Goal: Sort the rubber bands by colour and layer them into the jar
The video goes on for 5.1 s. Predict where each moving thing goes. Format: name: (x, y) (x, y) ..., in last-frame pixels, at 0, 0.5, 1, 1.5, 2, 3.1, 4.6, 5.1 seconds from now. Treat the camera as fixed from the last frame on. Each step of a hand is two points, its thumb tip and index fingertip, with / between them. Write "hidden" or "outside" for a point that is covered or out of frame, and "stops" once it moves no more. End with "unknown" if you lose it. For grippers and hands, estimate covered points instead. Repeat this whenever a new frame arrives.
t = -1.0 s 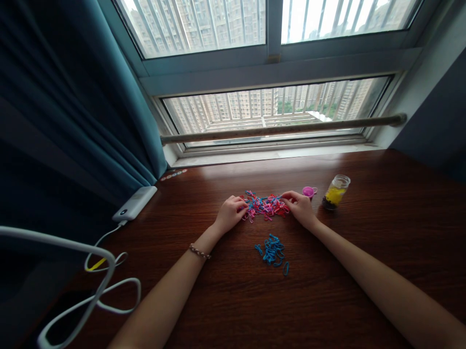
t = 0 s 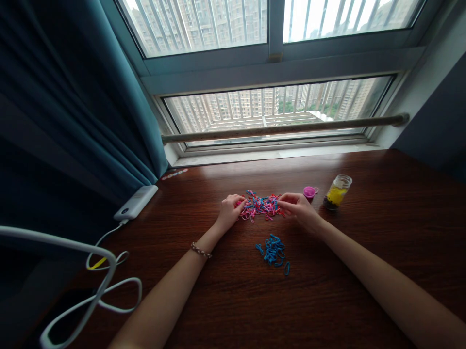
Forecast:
blue rubber band: (277, 201) (271, 243) hidden hidden hidden hidden hidden hidden
blue rubber band: hidden hidden hidden hidden (245, 201) (276, 238) hidden hidden
left hand: (246, 201)/(247, 203) (244, 201)/(246, 200) (250, 207)/(251, 207) (250, 208)/(250, 208) (245, 202)/(246, 201) (274, 239)/(276, 237) (243, 202)/(247, 198) (239, 199)/(240, 196)
right hand: (279, 204)/(278, 206) (278, 245)/(271, 242) (288, 197)/(285, 196) (287, 202)/(282, 197) (287, 197)/(285, 194) (291, 195)/(286, 193) (272, 199)/(264, 198) (272, 210)/(268, 208)

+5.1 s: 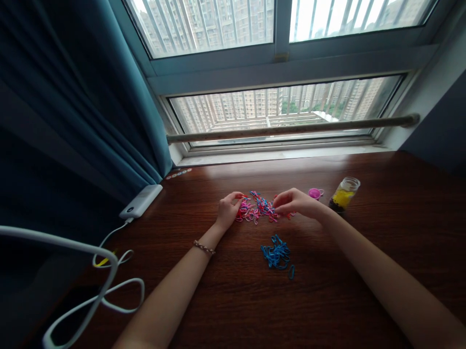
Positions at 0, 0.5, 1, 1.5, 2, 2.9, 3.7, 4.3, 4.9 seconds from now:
blue rubber band: hidden hidden hidden (257, 202) (256, 202) (243, 195) (267, 223) hidden hidden
left hand: (243, 199)/(244, 197) (257, 219)/(265, 216) (263, 222)/(264, 221) (255, 206)/(255, 204) (253, 203)/(253, 203) (241, 197)/(241, 197) (264, 224)/(263, 226) (255, 207)/(258, 205) (253, 206)/(254, 204)
right hand: (277, 212)/(273, 209) (272, 200)/(269, 202) (254, 196)/(250, 191) (259, 202)/(256, 198) (263, 197)/(263, 196) (271, 188)/(271, 189) (280, 198)/(278, 199) stops

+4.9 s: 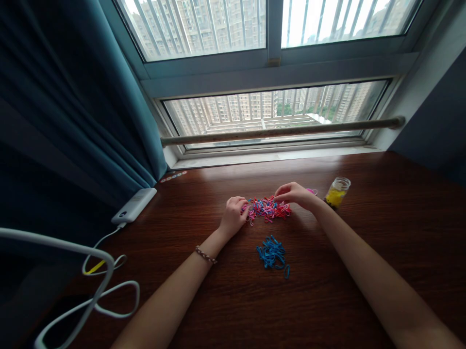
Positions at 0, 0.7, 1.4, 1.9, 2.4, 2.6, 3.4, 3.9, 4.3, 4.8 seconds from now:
blue rubber band: hidden hidden (280, 206) (276, 197) hidden hidden hidden hidden hidden hidden
left hand: (249, 207)/(250, 205) (261, 224)/(265, 223) (252, 215)/(258, 215) (249, 213)/(258, 210) (253, 211)/(253, 208) (252, 209)/(253, 207) (248, 207)/(251, 206) (251, 209)/(253, 208) (249, 206)/(249, 207) (246, 203)/(246, 205)
right hand: (275, 200)/(275, 199) (280, 200)/(277, 200) (284, 205)/(278, 205) (279, 196)/(277, 196) (279, 201)/(278, 200) (280, 201)/(279, 199) (278, 208)/(275, 207) (279, 202)/(277, 198) (279, 200)/(278, 197) (277, 204)/(273, 200)

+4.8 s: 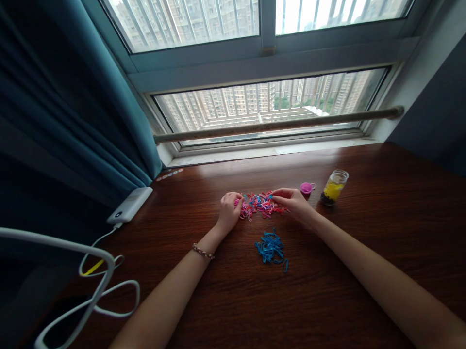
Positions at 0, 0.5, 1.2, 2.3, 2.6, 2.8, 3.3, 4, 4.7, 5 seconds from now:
left hand: (243, 199)/(243, 201) (245, 201)/(246, 203) (246, 201)/(246, 203) (270, 241)/(272, 243) (267, 233)/(266, 236) (244, 203)/(247, 204) (244, 208)/(253, 206) (242, 201)/(247, 199) (240, 201)/(245, 195) (246, 203)/(246, 204)
right hand: (274, 199)/(270, 196) (268, 212)/(266, 211) (274, 214)/(267, 205) (279, 196)/(277, 196) (281, 200)/(270, 197) (282, 202)/(270, 199) (279, 194)/(277, 192) (278, 195)/(275, 194) (270, 225)/(266, 225) (276, 202)/(272, 203)

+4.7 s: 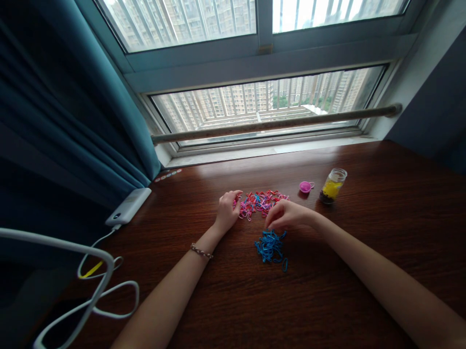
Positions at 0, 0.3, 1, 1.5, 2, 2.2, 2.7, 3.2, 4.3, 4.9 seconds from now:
left hand: (240, 200)/(244, 194) (245, 203)/(245, 203) (245, 203)/(246, 203) (245, 203)/(249, 203) (241, 201)/(242, 197) (242, 202)/(244, 200) (243, 200)/(244, 198) (242, 200)/(240, 200) (240, 199)/(244, 196) (239, 198)/(242, 196)
right hand: (269, 225)/(265, 224) (275, 202)/(272, 202) (276, 200)/(272, 198) (276, 197)/(272, 196) (277, 196)/(276, 195) (277, 196)/(272, 195) (278, 195)/(272, 193) (277, 196)/(272, 195) (272, 201)/(269, 199) (275, 202)/(268, 202)

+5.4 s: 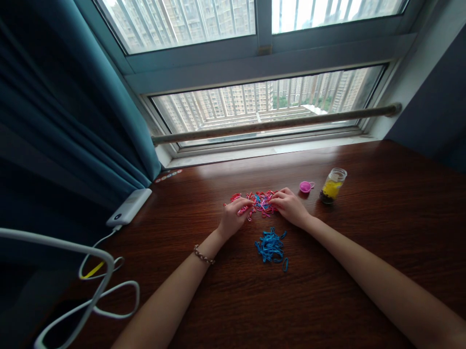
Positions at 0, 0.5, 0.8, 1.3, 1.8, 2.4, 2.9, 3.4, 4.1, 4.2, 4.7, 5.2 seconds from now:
left hand: (253, 208)/(255, 206) (260, 214)/(262, 213) (253, 210)/(252, 206) (252, 208)/(253, 208) (252, 208)/(249, 207) (250, 205)/(249, 205) (256, 211)/(258, 210) (271, 237)/(273, 239) (241, 208)/(243, 206) (244, 212)/(245, 207) (239, 200)/(239, 202) (233, 199)/(237, 198)
right hand: (274, 204)/(268, 205) (275, 203)/(274, 202) (274, 202)/(272, 201) (274, 199)/(274, 198) (275, 198)/(275, 197) (277, 197)/(273, 194) (276, 194)/(274, 195) (278, 193)/(277, 191) (266, 222)/(265, 224) (266, 211)/(263, 211) (273, 206)/(269, 208) (277, 203)/(268, 204)

